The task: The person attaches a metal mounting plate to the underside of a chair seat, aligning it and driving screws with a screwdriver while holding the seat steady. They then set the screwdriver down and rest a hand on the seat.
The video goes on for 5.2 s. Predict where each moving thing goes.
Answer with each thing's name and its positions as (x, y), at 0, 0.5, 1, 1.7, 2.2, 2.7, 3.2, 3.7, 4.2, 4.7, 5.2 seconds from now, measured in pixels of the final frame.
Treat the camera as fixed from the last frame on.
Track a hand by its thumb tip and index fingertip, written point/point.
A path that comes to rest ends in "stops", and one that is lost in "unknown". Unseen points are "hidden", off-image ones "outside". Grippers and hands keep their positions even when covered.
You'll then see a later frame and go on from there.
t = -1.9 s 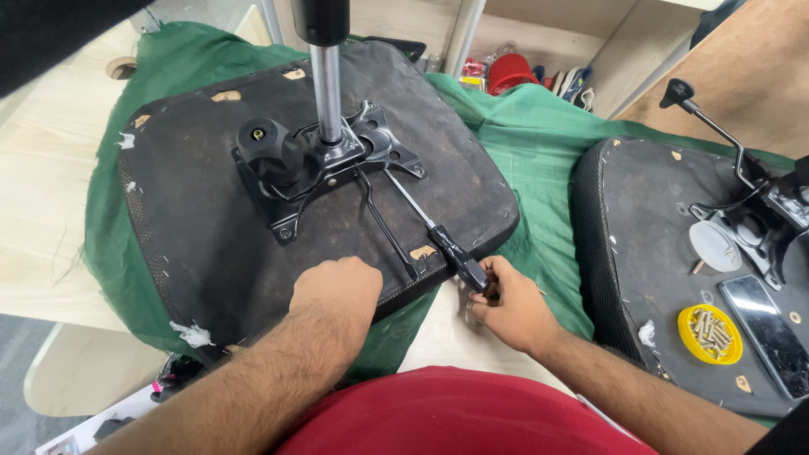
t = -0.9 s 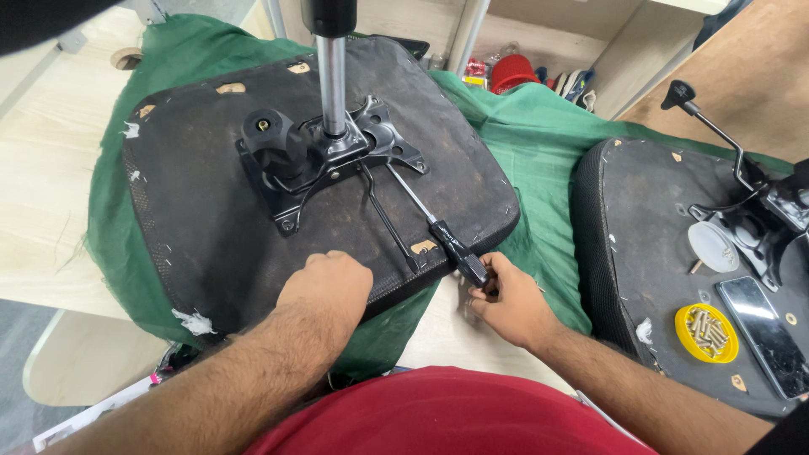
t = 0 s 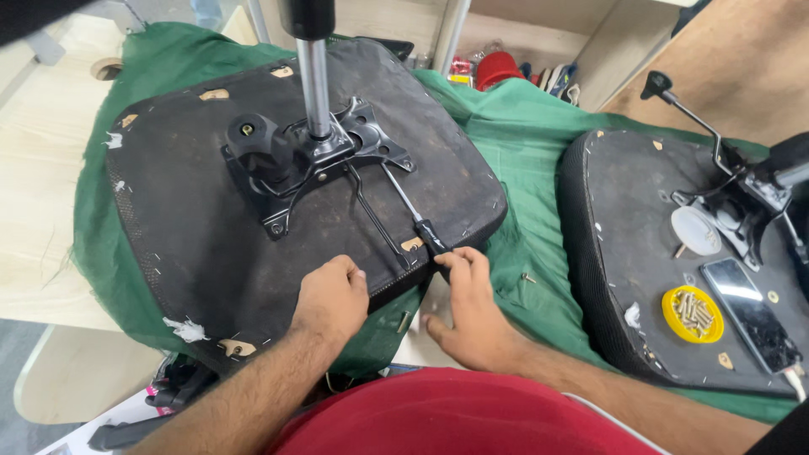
black-handled screwdriver: (423, 229) (423, 229) (423, 229) (423, 229) (423, 229) (423, 229) (423, 229) (423, 229) (423, 229) (423, 229) (392, 254)
left hand: (361, 270)/(357, 276) (367, 374)/(416, 343) (358, 368)/(403, 330) (378, 374)/(404, 340) (374, 391)/(396, 386) (331, 358)/(305, 272) (297, 343)/(290, 253) (271, 313)/(184, 329) (227, 303)/(155, 314) (297, 186)/(226, 124) outside/(320, 2)
right hand: (430, 318)/(440, 258) (460, 377)/(443, 327) (474, 373)/(434, 331) (484, 368)/(456, 354) (527, 282)/(532, 273) (516, 312)/(518, 290) (520, 318)/(518, 297) (506, 275)/(513, 242) (481, 296)/(464, 231) (454, 298)/(404, 260) (422, 292)/(382, 282)

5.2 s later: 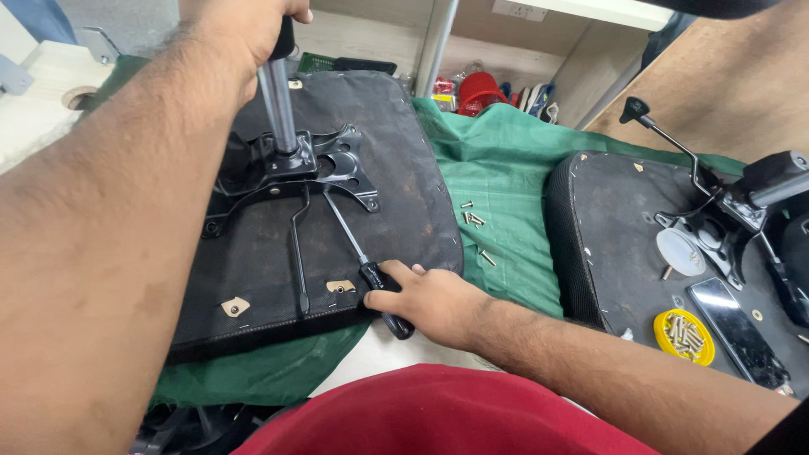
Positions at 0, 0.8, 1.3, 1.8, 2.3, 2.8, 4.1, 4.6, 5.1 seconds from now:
black-handled screwdriver: (369, 269) (375, 272) (387, 276) (386, 282) (381, 286) (380, 286) (389, 270) (391, 265) (396, 263)
left hand: (314, 11)/(297, 20) (312, 14)/(290, 18) (303, 21)/(286, 38) (205, 30)/(206, 29) (229, 246)/(207, 224) (234, 241)/(225, 231) (224, 243)/(213, 236) (231, 233)/(221, 237) (230, 232)/(209, 237)
right hand: (407, 310)/(365, 301) (414, 316)/(373, 303) (425, 318)/(383, 302) (429, 319)/(388, 305) (431, 324)/(391, 309) (430, 327)/(391, 311) (432, 321)/(395, 303) stops

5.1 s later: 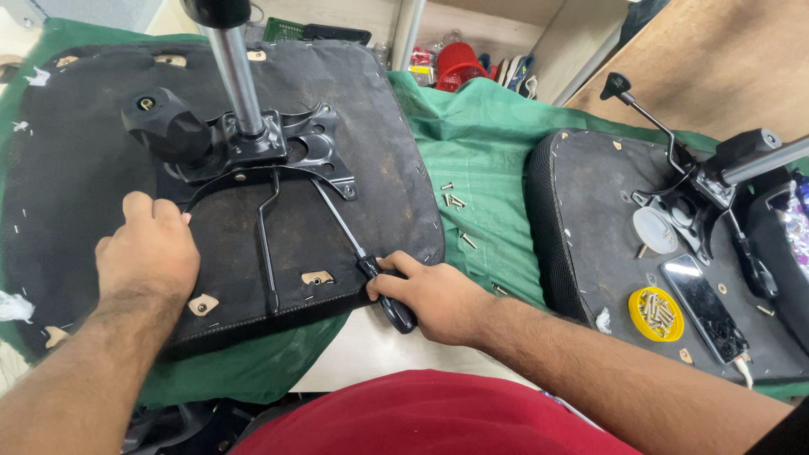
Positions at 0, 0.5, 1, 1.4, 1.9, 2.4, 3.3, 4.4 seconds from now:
black-handled screwdriver: (367, 262) (364, 261) (355, 268) (351, 272) (349, 275) (349, 278) (407, 208) (392, 202)
left hand: (187, 220)/(164, 225) (180, 236)/(173, 223) (178, 239)/(168, 225) (192, 259)/(166, 227) (192, 259)/(167, 220) (206, 261)/(172, 219) (237, 303)/(183, 232) unknown
right hand: (414, 311)/(372, 293) (415, 311)/(374, 293) (402, 333)/(383, 300) (405, 324)/(382, 300) (407, 326)/(383, 300) (407, 324)/(382, 302) (425, 255)/(428, 229) (418, 267)/(401, 226)

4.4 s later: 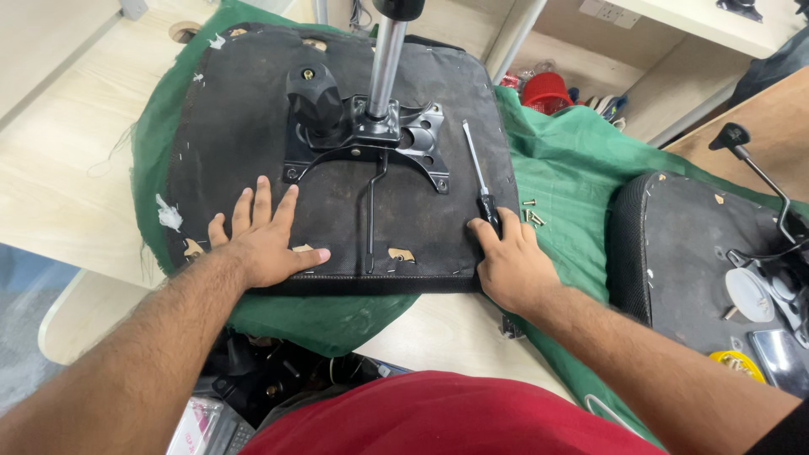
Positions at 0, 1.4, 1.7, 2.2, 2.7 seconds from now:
right hand: (488, 264)/(478, 221) (485, 307)/(489, 268) (468, 287)/(482, 293) (471, 213)/(484, 283) (573, 278)/(578, 323)

